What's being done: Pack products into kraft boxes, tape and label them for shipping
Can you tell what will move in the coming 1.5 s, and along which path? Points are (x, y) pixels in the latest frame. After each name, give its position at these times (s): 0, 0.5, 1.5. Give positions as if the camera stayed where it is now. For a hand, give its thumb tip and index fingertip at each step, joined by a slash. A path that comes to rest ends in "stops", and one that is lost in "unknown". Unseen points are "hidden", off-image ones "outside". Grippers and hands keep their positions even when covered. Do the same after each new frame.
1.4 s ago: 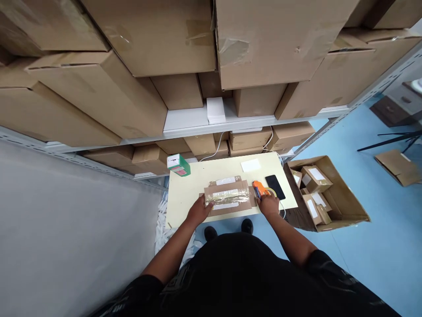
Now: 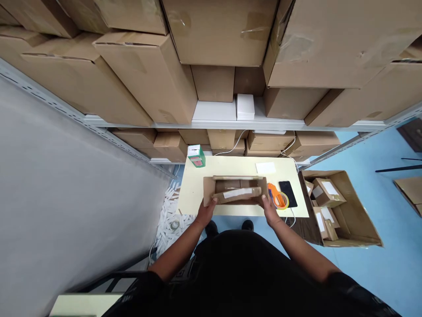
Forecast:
left hand: (215, 196)/(214, 192) (214, 188)/(213, 190) (229, 187)/(226, 179)

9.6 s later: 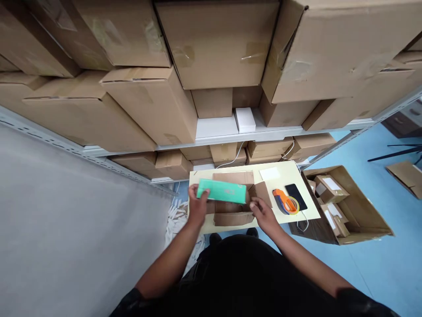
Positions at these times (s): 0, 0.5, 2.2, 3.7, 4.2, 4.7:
kraft shipping box: (232, 203) (234, 201) (226, 241) outside outside outside
green and white product box: (222, 191) (236, 195) (234, 252) outside outside outside
crumpled white paper filler: hidden hidden (211, 259) outside outside outside
left hand: (206, 189)/(199, 186) (224, 195)/(220, 195) (216, 280)/(206, 269) unknown
right hand: (252, 205)/(250, 201) (252, 191)/(254, 195) unknown

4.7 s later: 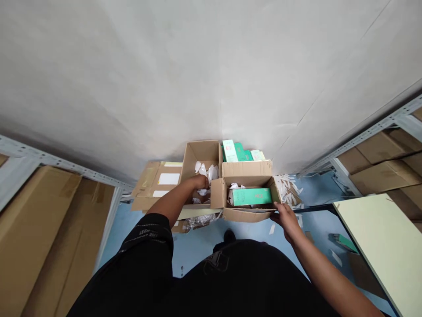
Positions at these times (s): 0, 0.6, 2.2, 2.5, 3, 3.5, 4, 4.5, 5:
kraft shipping box: (248, 192) (246, 192) outside outside outside outside outside outside outside
green and white product box: (251, 196) (248, 197) outside outside outside stops
crumpled white paper filler: (215, 173) (222, 178) outside outside outside stops
right hand: (273, 202)/(273, 204) (270, 201)/(271, 205) outside outside outside outside (417, 280)/(421, 267) (412, 273)/outside outside

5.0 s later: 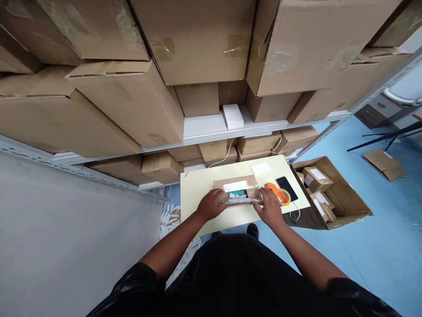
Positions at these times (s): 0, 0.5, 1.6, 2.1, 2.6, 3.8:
orange and blue tape dispenser: (277, 194) (277, 194) (275, 193) (273, 191) (251, 202) (251, 187)
left hand: (225, 203)/(227, 192) (224, 197)/(227, 192) (222, 193)/(226, 191) (243, 183)/(243, 182) (238, 190)/(240, 194) (204, 191)/(207, 193)
right hand: (254, 201)/(257, 188) (251, 189)/(252, 181) (273, 200)/(276, 198) (282, 196)/(280, 197) (255, 203)/(261, 207) (248, 187)/(260, 189)

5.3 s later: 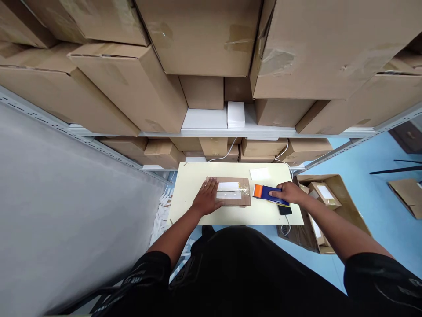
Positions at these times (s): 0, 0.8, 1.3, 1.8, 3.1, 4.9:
kraft shipping box: (229, 191) (230, 191) (228, 191) (227, 192) (227, 199) (229, 205)
orange and blue tape dispenser: (270, 194) (267, 201) (265, 204) (260, 203) (261, 201) (260, 255)
left hand: (223, 202)/(218, 182) (223, 202)/(219, 181) (213, 191)/(206, 178) (204, 190)/(205, 186) (220, 204)/(221, 202) (263, 203)/(255, 199)

